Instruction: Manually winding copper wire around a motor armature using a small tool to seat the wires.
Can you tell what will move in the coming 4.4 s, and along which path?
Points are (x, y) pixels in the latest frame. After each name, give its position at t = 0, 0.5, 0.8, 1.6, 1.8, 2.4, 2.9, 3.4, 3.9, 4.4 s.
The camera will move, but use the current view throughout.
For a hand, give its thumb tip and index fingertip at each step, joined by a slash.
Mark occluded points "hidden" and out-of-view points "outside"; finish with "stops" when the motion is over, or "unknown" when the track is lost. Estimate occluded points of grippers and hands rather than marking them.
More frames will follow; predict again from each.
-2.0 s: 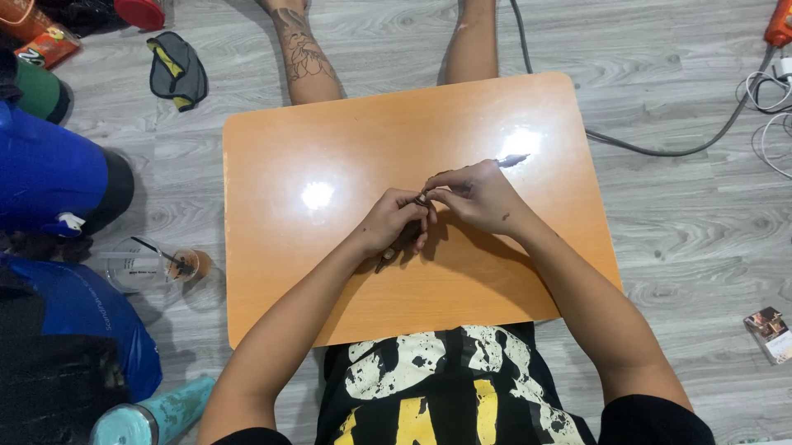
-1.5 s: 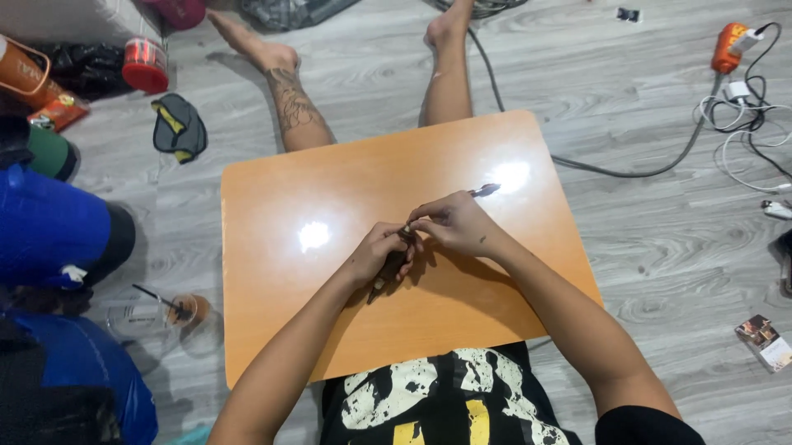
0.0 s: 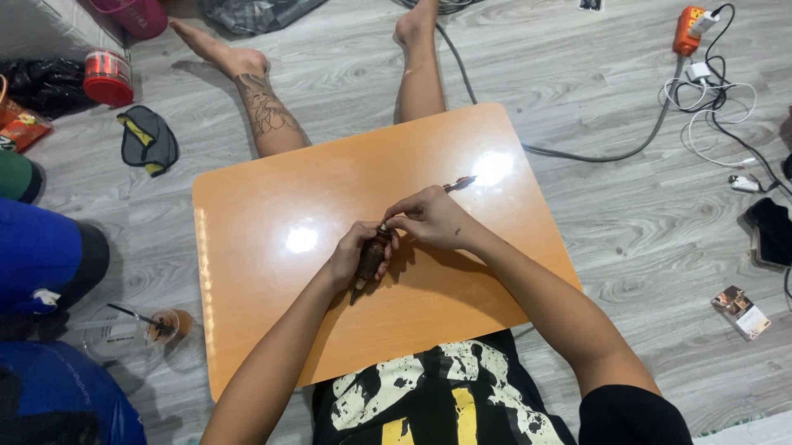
left hand: (373, 228)/(392, 242) (380, 241)/(392, 248) (380, 237)/(391, 241) (367, 225)/(378, 226) (369, 226)/(378, 225) (371, 234)/(376, 227) (384, 235)/(392, 235) stops
right hand: (394, 224)/(384, 222) (396, 224)/(387, 224) (395, 219)/(387, 214) (381, 241)/(371, 238) (379, 243)/(371, 240) (382, 245)/(371, 243) (387, 229)/(379, 217) (392, 229)/(384, 218) stops

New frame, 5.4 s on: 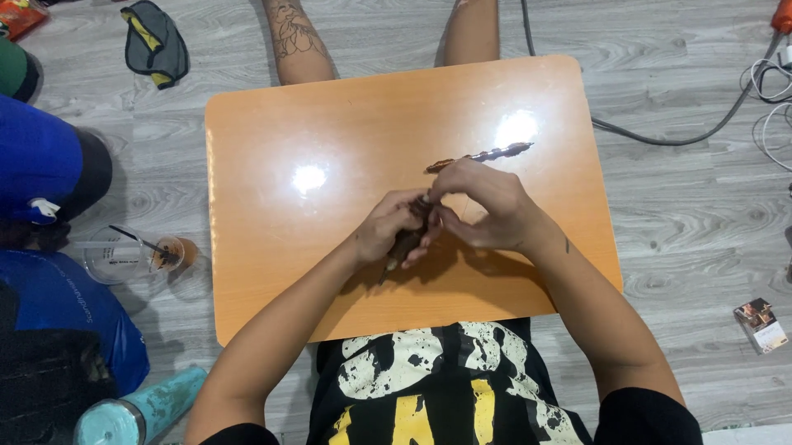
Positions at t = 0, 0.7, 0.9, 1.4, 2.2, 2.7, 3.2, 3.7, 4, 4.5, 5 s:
dark brown motor armature: (407, 237) (400, 291) (400, 292) (404, 291) stops
left hand: (421, 216)/(434, 219) (403, 286)/(414, 294) (405, 287)/(419, 293) (417, 277)/(434, 284) (421, 284)/(431, 280) (419, 281)/(431, 291) (424, 275)/(436, 290) stops
right hand: (436, 203)/(430, 197) (437, 281)/(447, 278) (440, 282)/(446, 273) (448, 275)/(450, 266) (451, 275)/(457, 263) (448, 274)/(451, 265) (450, 272)/(449, 260) (453, 269)/(452, 257) (451, 269)/(453, 254) (451, 269)/(450, 257) (452, 275)/(446, 263)

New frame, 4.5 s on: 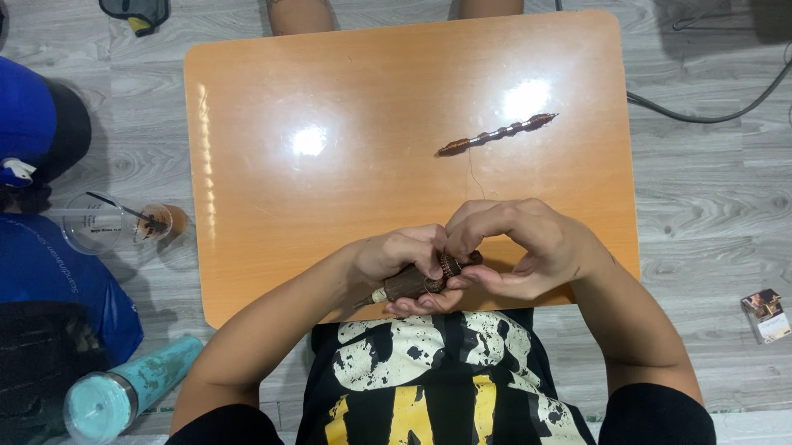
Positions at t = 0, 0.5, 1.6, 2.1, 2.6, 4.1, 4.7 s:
dark brown motor armature: (413, 279) (414, 280) (399, 206) (405, 206) (404, 199) (414, 210) (412, 212)
thin copper wire strand: (480, 189) (481, 189) (482, 167) (453, 163) (433, 171) (442, 166) (446, 163)
left hand: (432, 270)/(449, 277) (434, 267)/(449, 274) (406, 188)/(417, 185) (414, 193)/(433, 178) (411, 181)/(428, 167) (424, 193)/(449, 178) (424, 199)/(442, 193)
right hand: (465, 262)/(465, 251) (465, 269)/(459, 257) (444, 206)/(446, 200) (463, 157)/(456, 155) (440, 175)/(441, 165) (453, 165)/(446, 160) (458, 159)/(451, 160)

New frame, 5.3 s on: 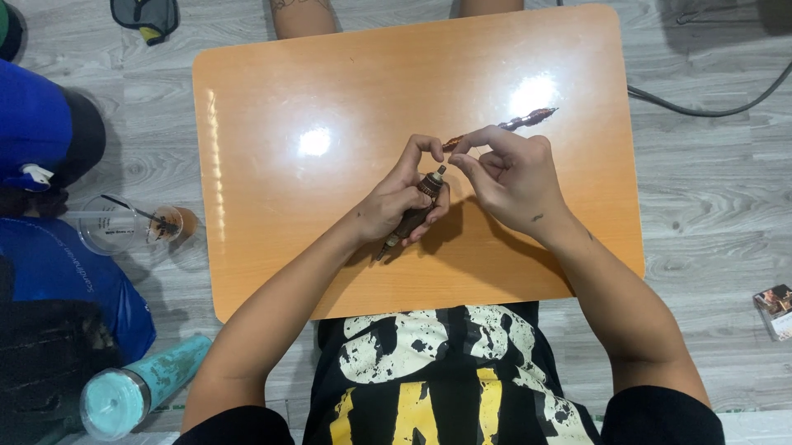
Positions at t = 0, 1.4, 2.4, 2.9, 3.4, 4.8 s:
dark brown motor armature: (413, 214) (416, 198) (419, 202) (415, 202) (422, 199) (418, 193)
thin copper wire strand: (448, 157) (438, 117) (441, 114) (440, 111) (442, 107) (441, 105)
left hand: (423, 200)/(439, 156) (419, 190)/(420, 154) (418, 184)/(418, 151) (409, 176)/(415, 141) (418, 200)/(417, 140) (415, 203)/(414, 142)
right hand: (463, 157)/(456, 155) (441, 176)/(441, 181) (438, 175)/(429, 174) (425, 194)/(433, 183) (425, 200)/(446, 185) (424, 200)/(435, 181)

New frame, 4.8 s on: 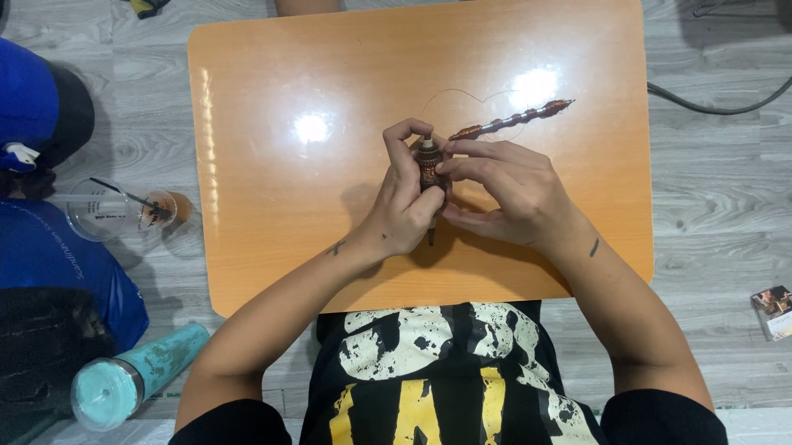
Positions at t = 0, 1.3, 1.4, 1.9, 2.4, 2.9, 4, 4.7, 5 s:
dark brown motor armature: (431, 185) (435, 212) stops
thin copper wire strand: (460, 91) (528, 136) (527, 136) (524, 139) stops
left hand: (427, 195)/(430, 131) (433, 190)/(451, 146) (437, 191)/(455, 148) stops
right hand: (437, 193)/(450, 174) (459, 189)/(466, 189) (457, 191)/(466, 192) (453, 196)/(462, 193) (451, 193)/(466, 194) (452, 194)/(464, 194) (454, 196)/(463, 193) stops

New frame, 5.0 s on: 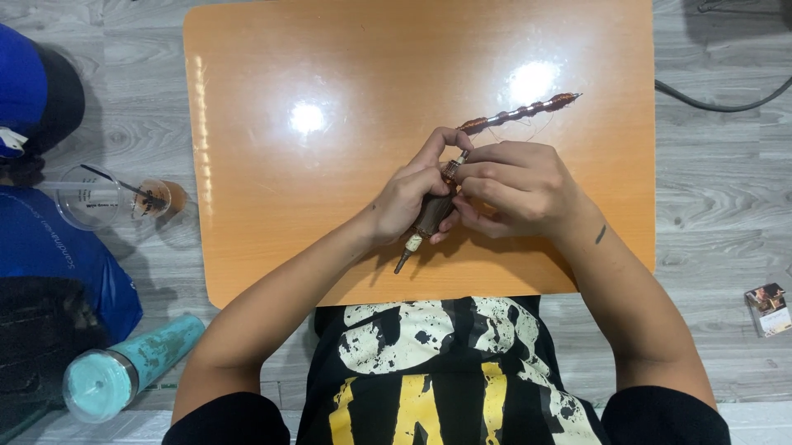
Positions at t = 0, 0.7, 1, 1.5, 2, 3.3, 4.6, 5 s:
dark brown motor armature: (433, 210) (428, 217) (428, 219) (427, 218) (435, 205) (420, 198) (416, 181) (418, 180)
left hand: (441, 186)/(463, 144) (438, 196)/(475, 164) (439, 198)/(476, 167) (439, 196)/(472, 168) (451, 183)/(480, 150) (442, 172)/(461, 168) (430, 140)/(442, 140) (431, 149)/(443, 139)
right hand: (456, 193)/(463, 187) (460, 197)/(471, 201) (462, 200)/(467, 204) (463, 199)/(457, 202) (486, 147)/(480, 147) (479, 145)/(471, 144) (450, 170)/(442, 162) (447, 172)/(436, 164)

